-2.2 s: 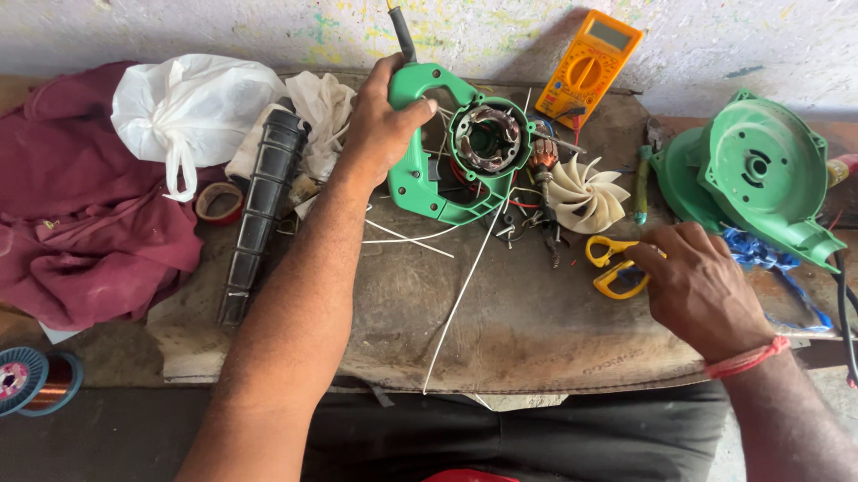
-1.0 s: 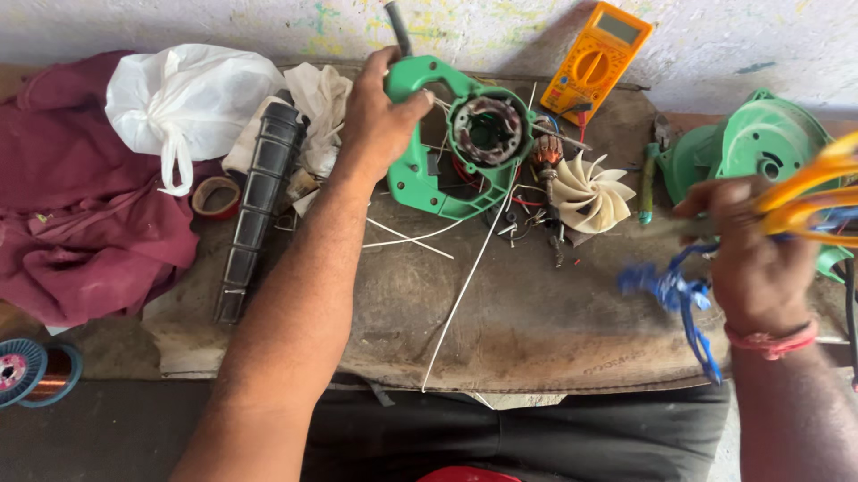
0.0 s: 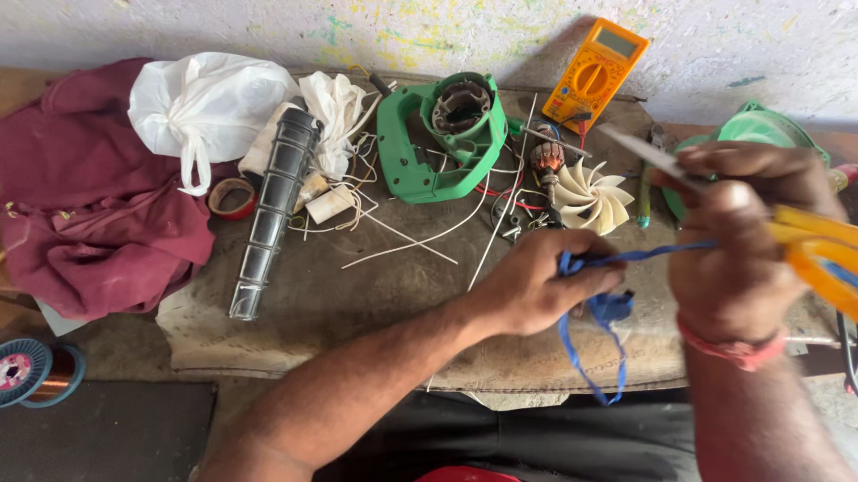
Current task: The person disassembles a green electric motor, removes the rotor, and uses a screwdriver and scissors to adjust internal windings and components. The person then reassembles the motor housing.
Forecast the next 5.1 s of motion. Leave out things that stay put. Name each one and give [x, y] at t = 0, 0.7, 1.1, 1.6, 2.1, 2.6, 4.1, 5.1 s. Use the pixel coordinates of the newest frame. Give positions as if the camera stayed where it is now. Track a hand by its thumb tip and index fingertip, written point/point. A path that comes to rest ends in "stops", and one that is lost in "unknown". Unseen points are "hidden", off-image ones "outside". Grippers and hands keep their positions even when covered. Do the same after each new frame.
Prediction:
green motor housing with handle: [444, 141] [444, 141] [444, 141] [447, 129] [464, 132] [465, 124] [461, 118] [466, 117]
yellow-handled scissors: [778, 225] [785, 261] [718, 211] [635, 46] [621, 69] [565, 87] [553, 126] [568, 109]
left hand: [621, 282]/[624, 268] [507, 388]/[519, 365] outside/[583, 458] [406, 112]/[417, 70] [411, 101]/[420, 77] [411, 98]/[414, 69] [419, 101]/[431, 76] [420, 99]/[431, 73]
right hand: [746, 185]/[731, 184] [735, 225]/[735, 222] [636, 198]/[659, 190] [564, 52]/[568, 46] [559, 73]/[552, 69] [511, 91]/[507, 89] [499, 116]/[497, 114] [509, 105]/[511, 102]

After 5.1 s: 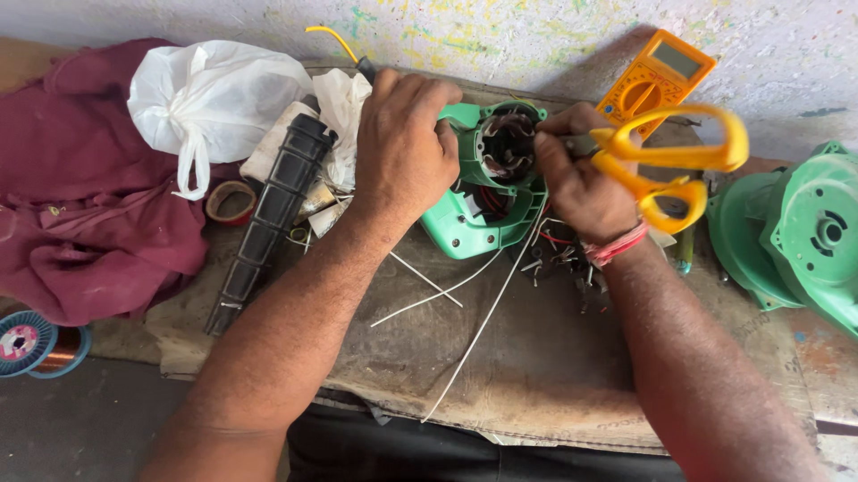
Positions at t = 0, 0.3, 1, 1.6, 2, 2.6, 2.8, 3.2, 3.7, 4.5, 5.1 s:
green motor housing with handle: [483, 174] [481, 173] [483, 174] [483, 173] [485, 173] [483, 173] [483, 173] [481, 174] [483, 175] [479, 171] [495, 144]
yellow-handled scissors: [614, 151] [625, 144] [629, 153] [632, 149] [630, 152] [621, 160] [620, 158] [614, 171] [607, 181] [613, 189] [601, 231]
left hand: [439, 124]/[452, 97] [436, 123]/[450, 98] [438, 124]/[452, 101] [442, 123]/[454, 100] [440, 123]/[454, 100] [441, 124]/[455, 99] [441, 125]/[454, 101] [438, 123]/[449, 98] [439, 125]/[452, 98] [435, 141]/[444, 94] [444, 122]/[451, 84]
right hand: [543, 140]/[545, 135] [548, 142]/[547, 133] [555, 140]/[551, 139] [556, 134]/[554, 135] [553, 140]/[551, 136] [541, 137]/[544, 139] [544, 138]/[545, 138] [539, 151]/[542, 144] [526, 164]/[531, 143] [540, 173]/[541, 151] [536, 178]/[544, 150]

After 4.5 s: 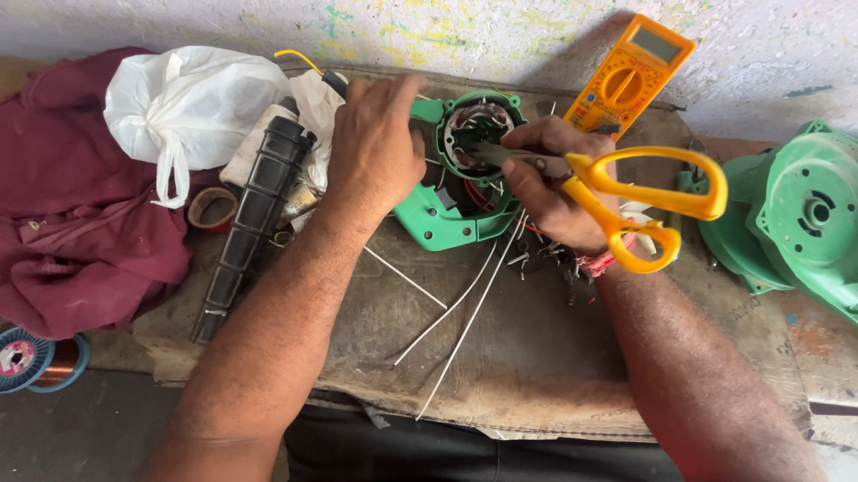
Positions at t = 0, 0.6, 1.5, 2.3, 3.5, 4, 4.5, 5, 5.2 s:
green motor housing with handle: [453, 165] [463, 137] [472, 125] [477, 129] [484, 123] [474, 125] [470, 132] stops
yellow-handled scissors: [585, 175] [573, 218] [491, 252] [464, 255] [444, 239] [503, 257] [515, 243] [561, 230] [545, 231]
left hand: [409, 137]/[414, 89] [415, 118]/[417, 79] [406, 115]/[415, 91] [407, 119]/[421, 92] stops
right hand: [512, 163]/[511, 141] [507, 168]/[511, 140] [479, 204]/[470, 165] [464, 211]/[463, 165] [454, 192]/[458, 167] [484, 200]/[479, 171] [487, 196]/[481, 170] [501, 200]/[495, 164] [499, 204]/[491, 165]

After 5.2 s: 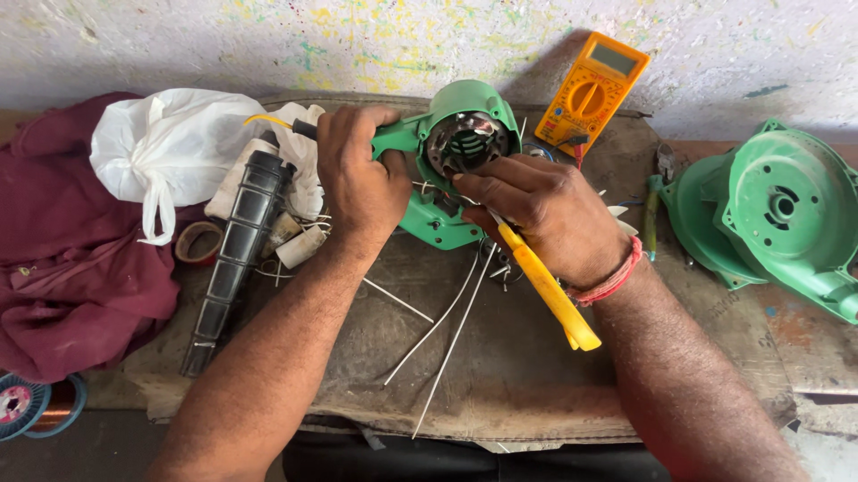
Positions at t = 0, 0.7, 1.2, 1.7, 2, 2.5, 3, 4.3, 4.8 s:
yellow-handled scissors: [516, 244] [456, 266] [520, 231] [519, 239] [489, 253] [541, 228] [529, 228] [528, 235] [533, 224]
right hand: [472, 220]/[460, 185] [451, 226]/[438, 183] [471, 196]/[466, 172] [465, 201]/[459, 178] [462, 215]/[450, 185] [471, 180]/[469, 161] [472, 192]/[466, 172] [469, 188]/[464, 166] [474, 182]/[471, 159]

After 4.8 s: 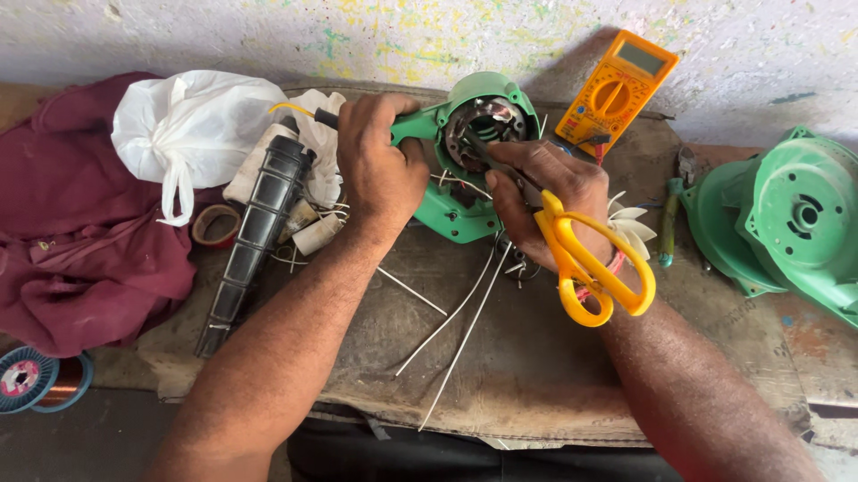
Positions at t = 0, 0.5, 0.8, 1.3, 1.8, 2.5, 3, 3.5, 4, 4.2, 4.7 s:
green motor housing with handle: [456, 149] [457, 146] [464, 139] [474, 133] [465, 138] [463, 140] [464, 138] [465, 134] [464, 136] stops
yellow-handled scissors: [555, 218] [536, 232] [480, 252] [477, 242] [475, 261] [484, 257] [461, 255] [452, 257] [483, 257] [476, 258] [490, 251]
right hand: [497, 174]/[496, 149] [487, 183]/[486, 157] [470, 213]/[463, 167] [469, 203]/[470, 165] [465, 218]/[462, 175] [471, 215]/[467, 175] [460, 211]/[460, 172] [457, 213]/[461, 179] [471, 216]/[478, 173] [463, 222]/[466, 181] [475, 216]/[472, 176]

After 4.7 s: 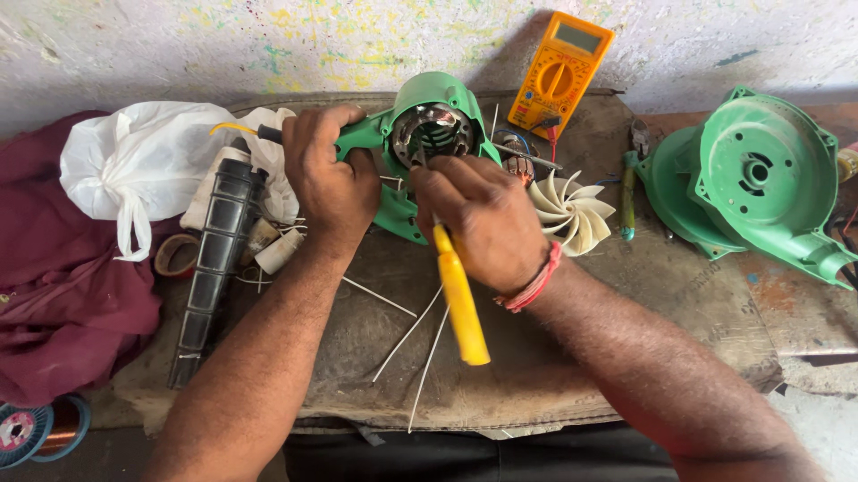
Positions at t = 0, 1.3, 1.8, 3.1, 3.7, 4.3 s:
green motor housing with handle: [409, 143] [410, 143] [414, 141] [385, 129] [383, 134] [386, 136]
yellow-handled scissors: [445, 250] [471, 242] [414, 259] [538, 131] [528, 100] [502, 115]
left hand: [347, 145]/[358, 117] [346, 147]/[357, 117] [353, 145]/[363, 114] [420, 172]/[429, 152] [430, 179]/[421, 174] [438, 187]/[424, 183]
right hand: [427, 217]/[415, 179] [434, 200]/[422, 176] [411, 217]/[410, 193] [455, 163]/[463, 140] [444, 171]/[446, 151] [462, 179]/[465, 168]

